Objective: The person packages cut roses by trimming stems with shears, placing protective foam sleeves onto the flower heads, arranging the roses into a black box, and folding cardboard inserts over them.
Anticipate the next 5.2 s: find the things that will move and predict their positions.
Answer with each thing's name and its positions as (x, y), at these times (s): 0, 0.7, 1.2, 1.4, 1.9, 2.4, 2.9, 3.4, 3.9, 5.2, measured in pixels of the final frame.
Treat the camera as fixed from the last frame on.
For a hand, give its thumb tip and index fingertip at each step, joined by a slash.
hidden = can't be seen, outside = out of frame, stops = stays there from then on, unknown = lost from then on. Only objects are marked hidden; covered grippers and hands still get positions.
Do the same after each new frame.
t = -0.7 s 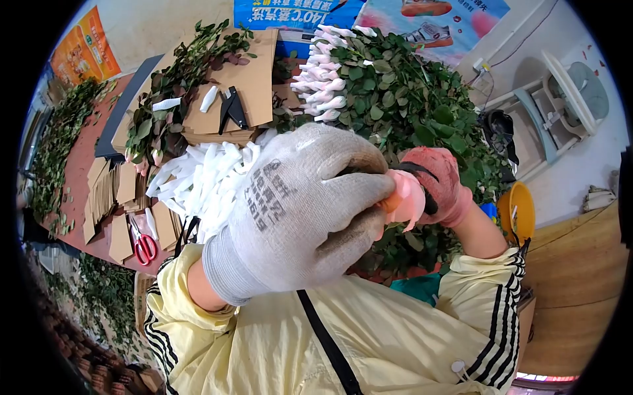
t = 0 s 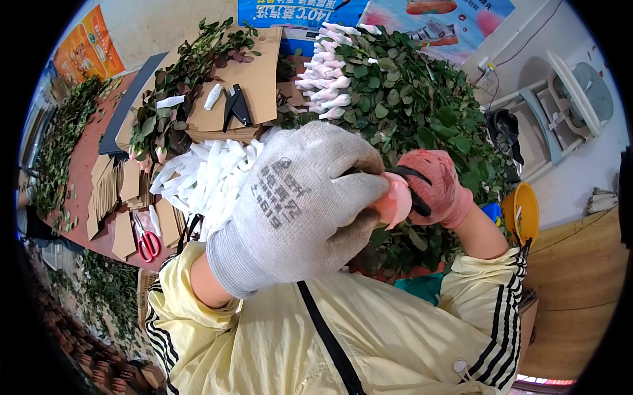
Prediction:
pink rose with leafy stem: (393, 199) (387, 193) (383, 192) (383, 190) (383, 194) (389, 205) (451, 225) (410, 329) hidden hidden
black-handled shears: (413, 188) (422, 186) (407, 186) (409, 186) (409, 187) (406, 192) (485, 268) (407, 350) (432, 257) hidden
left hand: (355, 212)/(378, 187) (272, 112)/(277, 89) (349, 213)/(368, 191) (349, 199)/(358, 183) (350, 208)/(365, 171) (379, 211)/(379, 189) (302, 250)/(307, 216) (305, 246)/(310, 232) (305, 244)/(310, 228) (285, 207)/(279, 196)
right hand: (400, 206)/(388, 176) (402, 201)/(396, 170) (396, 201)/(388, 172) (392, 202)/(386, 171) (390, 202)/(387, 171) (388, 214)/(377, 180) (458, 259)/(483, 211) (401, 353)/(419, 337) (429, 268)/(435, 247) (469, 43)/(474, 29)

